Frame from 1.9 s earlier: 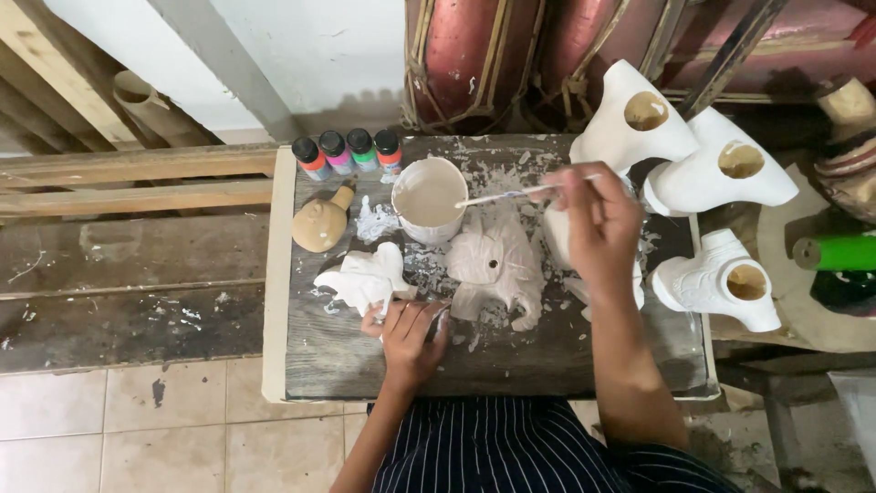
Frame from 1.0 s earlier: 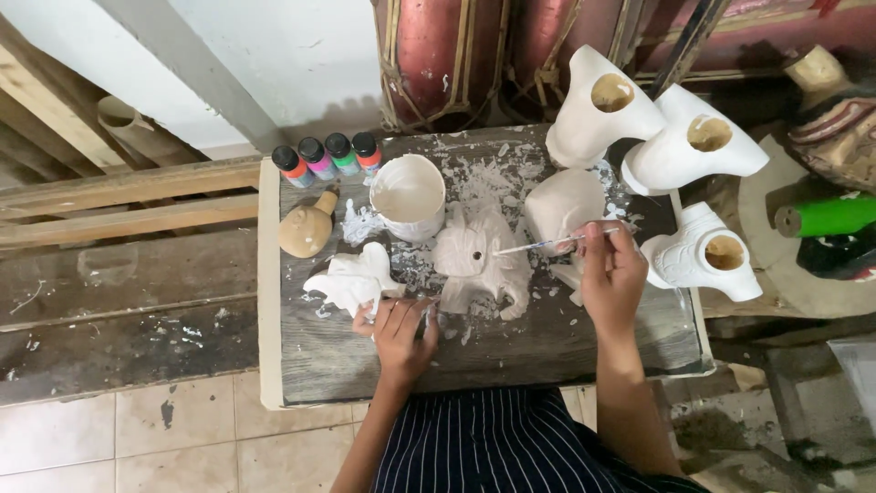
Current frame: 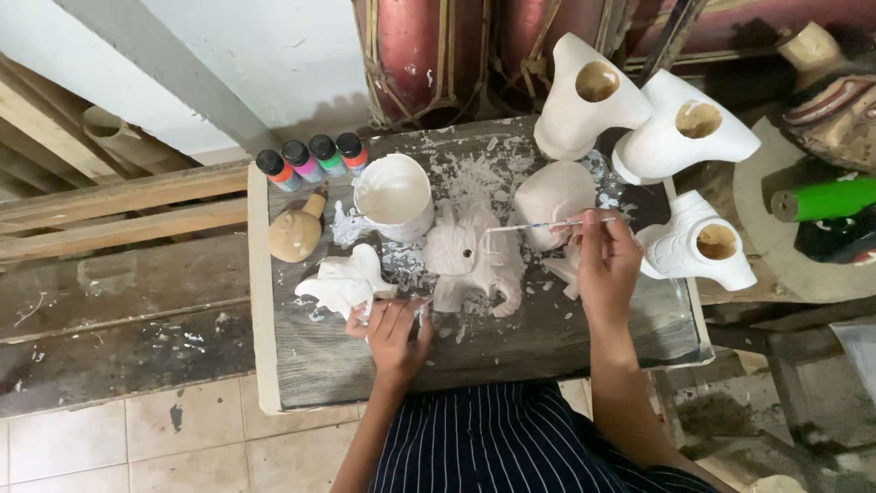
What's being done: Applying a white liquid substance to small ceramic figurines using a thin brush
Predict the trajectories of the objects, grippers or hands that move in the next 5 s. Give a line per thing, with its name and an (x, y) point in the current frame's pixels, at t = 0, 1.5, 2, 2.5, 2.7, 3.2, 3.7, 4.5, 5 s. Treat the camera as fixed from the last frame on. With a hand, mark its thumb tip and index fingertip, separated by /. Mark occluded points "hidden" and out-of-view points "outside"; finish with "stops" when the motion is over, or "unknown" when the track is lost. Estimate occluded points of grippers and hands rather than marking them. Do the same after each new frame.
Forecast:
thin paintbrush: (550, 225) (547, 238) (556, 238) (564, 245) (560, 247) (550, 252) (550, 246) (546, 249) (551, 233)
right hand: (588, 214)/(570, 223) (578, 218)/(565, 230) (598, 222)/(581, 237) (604, 224)/(586, 237) (600, 227)/(583, 241) (579, 231)/(563, 246) (578, 232)/(560, 244) (569, 233)/(555, 246) (596, 222)/(577, 234)

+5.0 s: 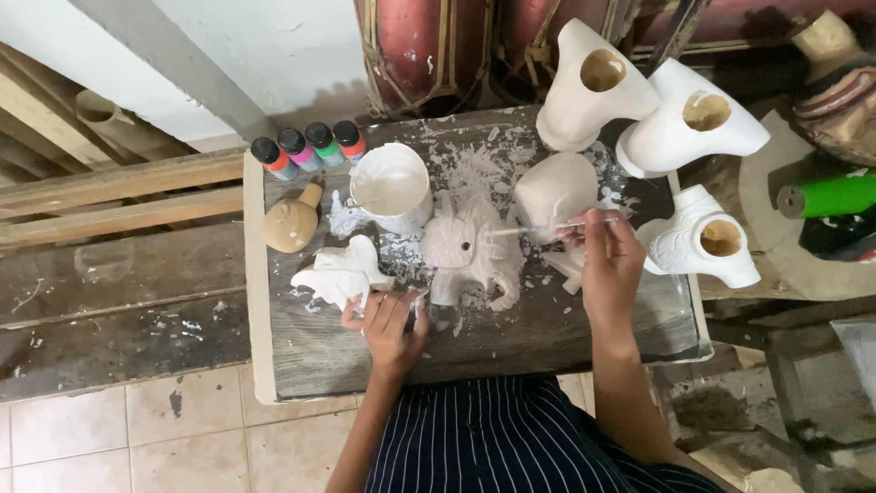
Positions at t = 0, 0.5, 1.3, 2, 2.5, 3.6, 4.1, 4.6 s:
right hand: (598, 216)/(579, 228) (590, 214)/(573, 222) (572, 215)/(558, 222) (576, 223)/(559, 235) (586, 217)/(568, 227) (596, 203)/(579, 212) (599, 207)/(585, 215) (608, 211)/(593, 218)

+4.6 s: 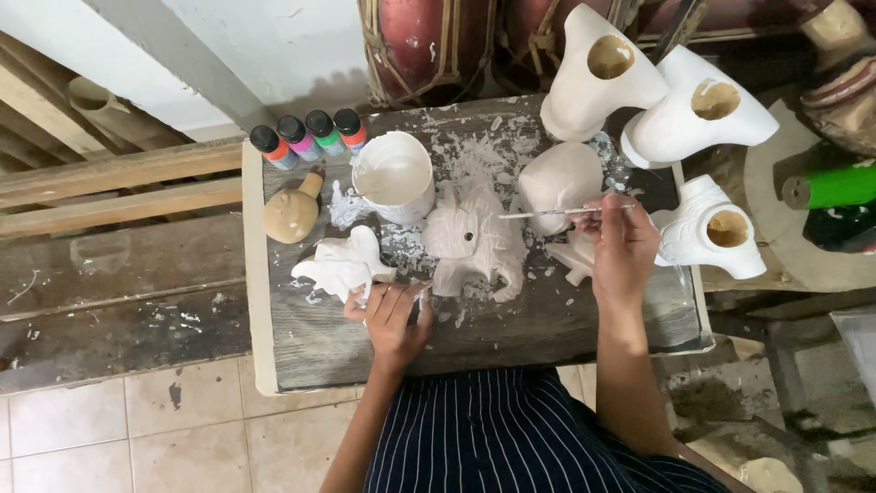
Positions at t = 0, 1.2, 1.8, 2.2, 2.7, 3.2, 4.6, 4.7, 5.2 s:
thin paintbrush: (567, 211) (565, 234) (558, 234) (557, 240) (559, 237) (563, 243) (551, 240) (547, 232) (543, 241)
right hand: (613, 202)/(598, 209) (612, 218)/(598, 226) (599, 219)/(580, 230) (593, 220)/(577, 235) (593, 219)/(581, 229) (601, 225)/(593, 232) (582, 217)/(574, 224) (583, 214)/(570, 222) (571, 224)/(562, 229)

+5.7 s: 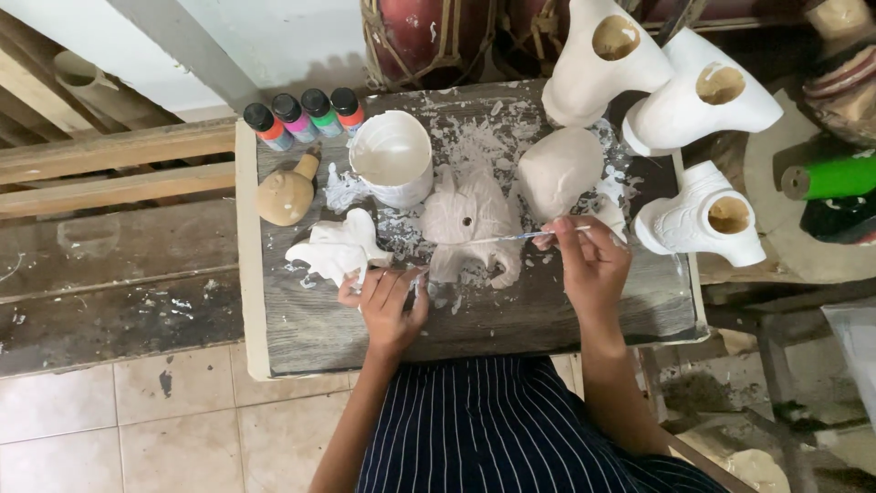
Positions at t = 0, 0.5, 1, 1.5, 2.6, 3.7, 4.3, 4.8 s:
thin paintbrush: (531, 234) (519, 242) (510, 245) (465, 128) (449, 120) (508, 260) (513, 258) (509, 268)
left hand: (422, 275)/(424, 273) (418, 273)/(421, 273) (422, 272)/(423, 272) (416, 276)/(417, 273) (417, 275)/(415, 271) (450, 288)/(408, 247) stops
right hand: (561, 223)/(552, 226) (541, 228)/(535, 237) (531, 229)/(526, 237) (472, 114)/(462, 128) (471, 102)/(465, 112) (533, 258)/(519, 260) (538, 254)/(528, 260) (532, 262)/(522, 268)

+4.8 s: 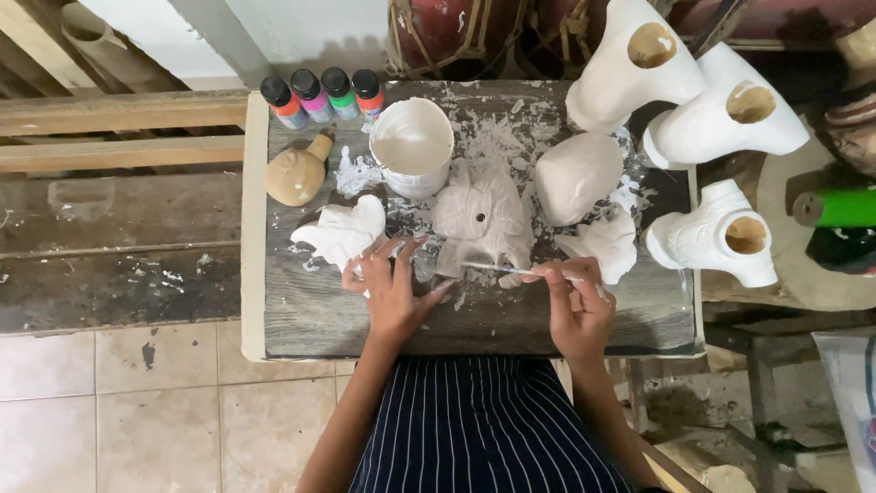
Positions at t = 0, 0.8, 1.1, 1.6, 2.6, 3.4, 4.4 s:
thin paintbrush: (523, 271) (511, 272) (517, 264) (510, 266) (500, 258) (492, 244) (480, 243)
right hand: (546, 268)/(536, 272) (531, 263)/(523, 271) (537, 260)/(524, 263) (534, 260)/(524, 261) (513, 246)/(503, 253) (504, 234)/(497, 246) (485, 229)/(479, 241)

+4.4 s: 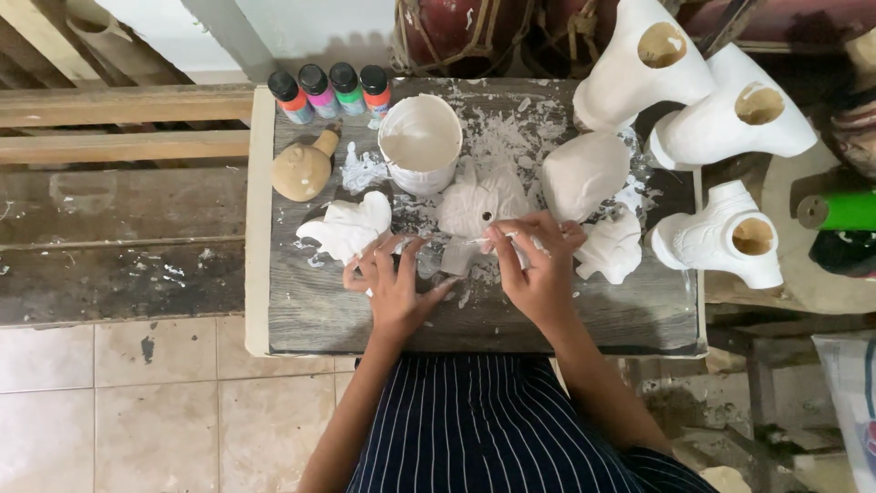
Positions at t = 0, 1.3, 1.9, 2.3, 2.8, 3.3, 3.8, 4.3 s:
thin paintbrush: (487, 240) (524, 252) (524, 262) (515, 270) (514, 269) (508, 270) (502, 269) (503, 255)
right hand: (493, 227)/(486, 238) (543, 237)/(533, 250) (542, 251)/(533, 259) (538, 255)/(532, 266) (535, 256)/(525, 266) (523, 259)/(514, 268) (516, 259)/(507, 270) (518, 246)/(508, 256)

